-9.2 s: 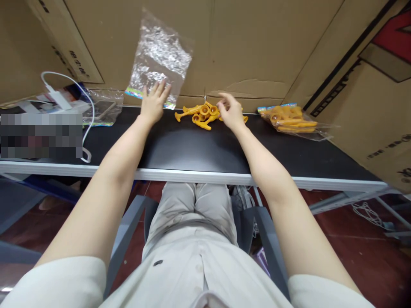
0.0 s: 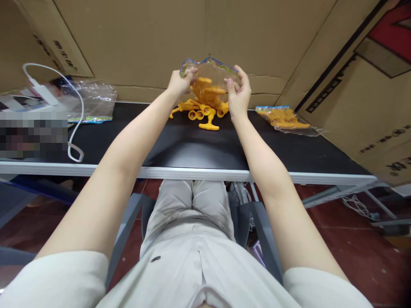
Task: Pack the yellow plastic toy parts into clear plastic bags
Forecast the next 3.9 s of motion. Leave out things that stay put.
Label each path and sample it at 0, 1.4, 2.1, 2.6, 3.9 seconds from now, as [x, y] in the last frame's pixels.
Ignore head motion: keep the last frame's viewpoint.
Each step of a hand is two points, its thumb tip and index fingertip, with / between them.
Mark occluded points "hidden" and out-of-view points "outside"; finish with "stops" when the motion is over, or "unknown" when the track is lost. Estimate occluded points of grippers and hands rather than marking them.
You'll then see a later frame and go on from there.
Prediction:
clear plastic bag with colorful header: [209, 81] [209, 102] [200, 103] [193, 111] [200, 69]
left hand: [194, 69]/[198, 70] [190, 108]/[192, 94] [189, 90]/[180, 101] unknown
right hand: [220, 74]/[221, 69] [228, 81]/[225, 96] [212, 82]/[213, 99] [206, 87]/[206, 96] [207, 83]/[207, 84]

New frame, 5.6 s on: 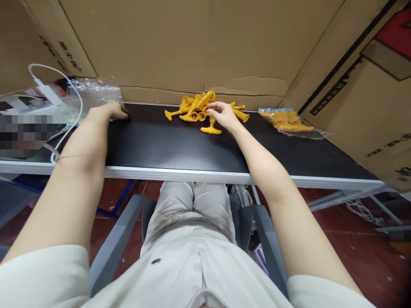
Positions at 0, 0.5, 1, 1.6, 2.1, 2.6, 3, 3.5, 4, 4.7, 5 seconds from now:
clear plastic bag with colorful header: [289, 121] [289, 121] [289, 121] [289, 121] [292, 122] [290, 117] [273, 97] [247, 90] [226, 95] [220, 96] [222, 92]
left hand: [132, 118]/[125, 117] [118, 121]/[117, 116] [128, 115]/[133, 112] [192, 110]/[197, 104] [194, 114]/[201, 105] [205, 116]/[208, 98] [214, 133]/[217, 112] [207, 128]/[206, 116] [211, 103]/[199, 73] [212, 107]/[209, 96] [210, 90]/[207, 96]
right hand: [202, 111]/[202, 107] [210, 117]/[205, 116] [210, 125]/[204, 123] [264, 109]/[258, 108] [278, 122]/[276, 118] [286, 110]/[272, 111] [282, 90]/[271, 90] [269, 82]/[269, 89] unknown

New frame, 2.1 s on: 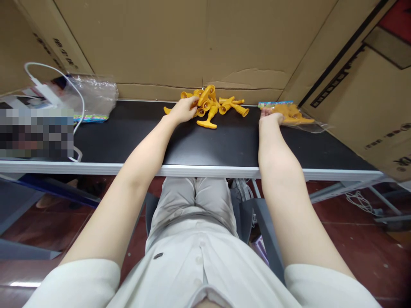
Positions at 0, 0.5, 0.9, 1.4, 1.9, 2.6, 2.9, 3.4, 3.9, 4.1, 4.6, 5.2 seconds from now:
clear plastic bag with colorful header: [292, 115] [290, 110] [272, 90] [246, 83] [225, 89] [219, 91] [221, 87] [221, 81] [222, 75] [223, 67] [207, 18] [194, 73]
left hand: [194, 110]/[200, 101] [205, 112]/[207, 93] [214, 129]/[216, 107] [207, 124]/[206, 111] [210, 98]/[197, 67] [212, 102]/[208, 91] [209, 85]/[206, 91] [210, 70]/[206, 77] [206, 56]/[206, 58] [215, 65]/[215, 51] [187, 23]/outside [181, 75]/[177, 76]
right hand: [278, 115]/[276, 112] [286, 103]/[272, 104] [282, 82]/[271, 83] [269, 75]/[268, 82] unknown

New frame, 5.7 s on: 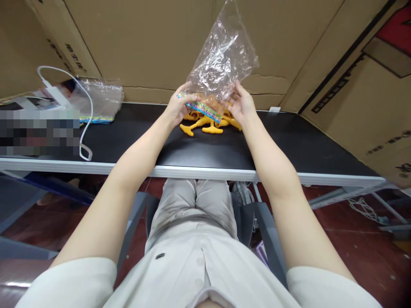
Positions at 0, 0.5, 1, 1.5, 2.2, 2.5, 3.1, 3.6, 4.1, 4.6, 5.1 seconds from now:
clear plastic bag with colorful header: [222, 67] [223, 89] [205, 106] [204, 109] [202, 99] [202, 101] [198, 100] [194, 102] [212, 73] [161, 44] [113, 85]
left hand: [196, 96]/[191, 81] [195, 96]/[196, 98] [192, 80]/[189, 95] [189, 91]/[188, 89] [186, 87]/[186, 91] [183, 85]/[185, 95] [179, 91]/[180, 97] [181, 88]/[173, 72] [217, 118]/[220, 95] [164, 94]/[165, 81] [134, 111]/[129, 105]
right hand: [234, 71]/[229, 87] [245, 73]/[243, 92] [218, 83]/[227, 99] unknown

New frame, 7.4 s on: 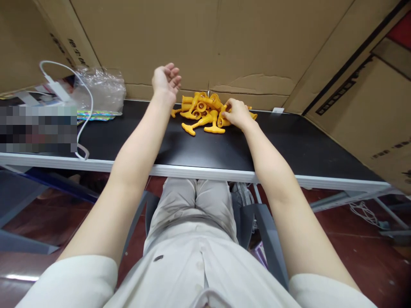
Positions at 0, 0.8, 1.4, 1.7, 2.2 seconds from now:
yellow T-shaped toy part: [222, 113] [207, 105] [208, 101] stops
left hand: [167, 73]/[172, 65] [209, 94]/[209, 96] [202, 85]/[203, 81] [205, 103]/[209, 93] [201, 106]/[205, 92]
right hand: [219, 111]/[222, 108] [207, 104]/[201, 106] [211, 110]/[210, 104] [218, 109]/[213, 102] [216, 106]/[212, 99]

